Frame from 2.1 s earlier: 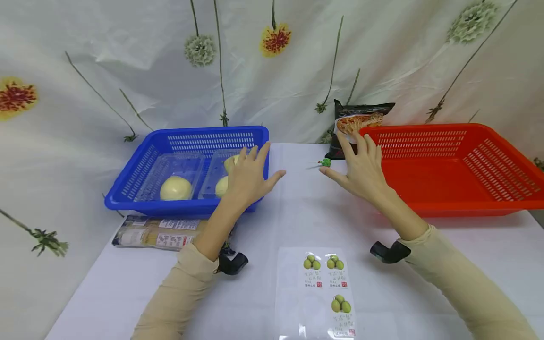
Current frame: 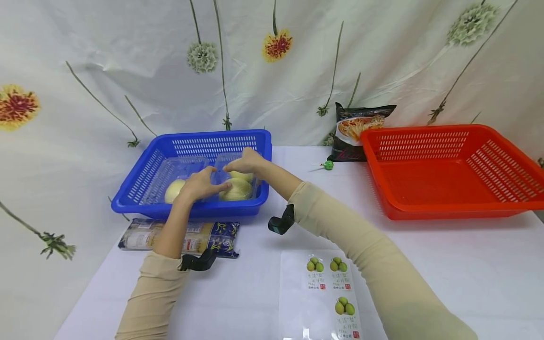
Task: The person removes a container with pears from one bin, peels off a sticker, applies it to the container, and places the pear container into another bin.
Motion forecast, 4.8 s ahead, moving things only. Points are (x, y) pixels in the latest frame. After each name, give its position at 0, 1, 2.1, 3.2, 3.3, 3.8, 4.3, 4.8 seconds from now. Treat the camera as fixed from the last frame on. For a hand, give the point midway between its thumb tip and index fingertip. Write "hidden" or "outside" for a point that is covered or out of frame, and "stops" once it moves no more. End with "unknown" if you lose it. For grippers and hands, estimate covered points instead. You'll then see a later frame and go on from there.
clear container with two pears: (236, 180) (237, 180) (229, 159) (320, 180) (321, 184) (319, 198) stops
left hand: (212, 176) (214, 176) (202, 149) (294, 181) (296, 186) (299, 201) (286, 206) (283, 217)
right hand: (225, 160) (225, 161) (240, 146) (328, 166) (328, 171) (325, 187) (326, 172) (316, 167)

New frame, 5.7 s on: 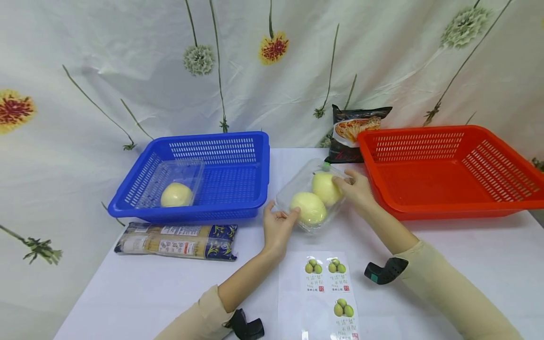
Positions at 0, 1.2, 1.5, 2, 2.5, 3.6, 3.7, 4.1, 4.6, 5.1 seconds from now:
pear label sticker: (338, 275) (338, 275) (338, 275) (338, 275) (338, 275) (338, 275) (338, 275) (338, 274) (354, 261) (337, 206)
left hand: (274, 205) (278, 199) (287, 214) (303, 236) (300, 263) (301, 267) (301, 267) (301, 267) (301, 267) (303, 225)
right hand: (330, 175) (337, 202) (339, 223) (330, 254) (324, 264) (325, 262) (325, 262) (331, 261) (341, 246) (325, 195)

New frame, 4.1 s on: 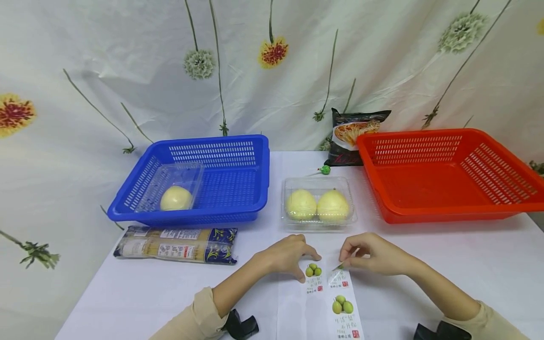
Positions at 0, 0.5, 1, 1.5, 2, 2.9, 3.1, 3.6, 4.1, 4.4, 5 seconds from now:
pear label sticker: (338, 277) (354, 264) (337, 209) (310, 183) stops
left hand: (301, 270) (301, 270) (303, 228) (289, 186) (289, 189) (291, 190) (289, 187) (284, 186) (286, 188) (289, 191) (287, 186)
right hand: (332, 264) (342, 249) (325, 197) (302, 177) (296, 177) stops

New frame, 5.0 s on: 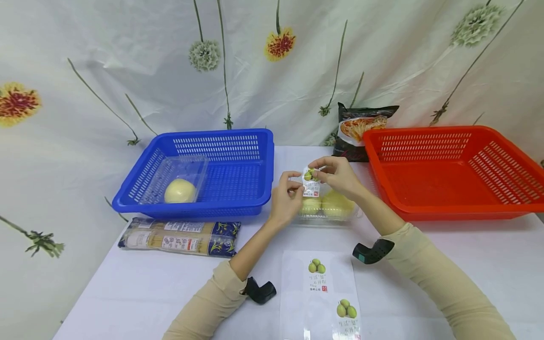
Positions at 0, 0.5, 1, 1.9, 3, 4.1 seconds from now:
pear label sticker: (311, 181) (319, 175) (325, 182) (326, 187) stops
left hand: (291, 182) (297, 178) (307, 187) (308, 193) (310, 192) (302, 175)
right hand: (301, 171) (307, 165) (315, 182) (316, 188) (313, 189) (328, 207)

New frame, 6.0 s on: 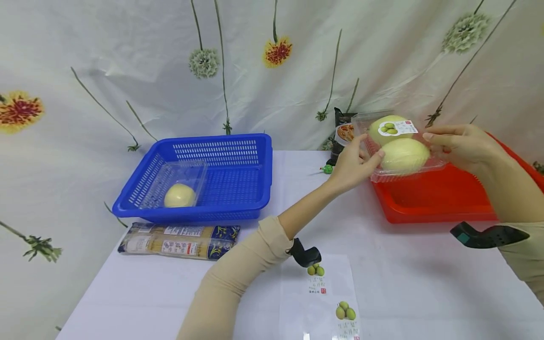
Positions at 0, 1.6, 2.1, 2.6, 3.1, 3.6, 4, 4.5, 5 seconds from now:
clear container with two pears: (399, 145) (414, 175) (414, 180) (412, 181) stops
pear label sticker: (398, 127) (406, 157) (408, 163) (408, 168) (408, 173) stops
left hand: (363, 143) (388, 154) (398, 153) (385, 153) (309, 158) (252, 165) (220, 166) (169, 171) (150, 177)

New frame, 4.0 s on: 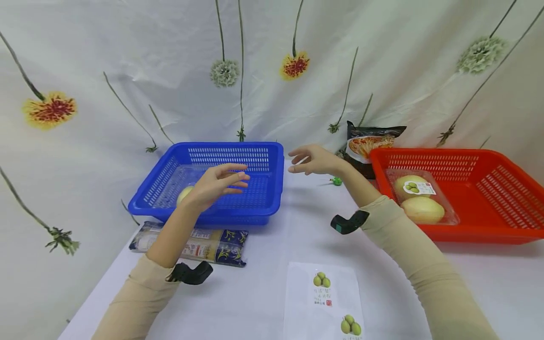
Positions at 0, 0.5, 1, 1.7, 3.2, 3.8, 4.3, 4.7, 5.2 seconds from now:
clear container with one pear: (183, 186) (183, 186) (183, 186) (202, 188) (252, 162) (291, 162) (320, 172) (330, 182) (330, 193)
left hand: (235, 171) (186, 173) (166, 178) (178, 182) (217, 152) (256, 154) (282, 165) (293, 177) (304, 196)
right hand: (278, 163) (250, 163) (230, 174) (210, 192) (259, 156) (303, 157) (332, 169) (341, 180) (339, 194)

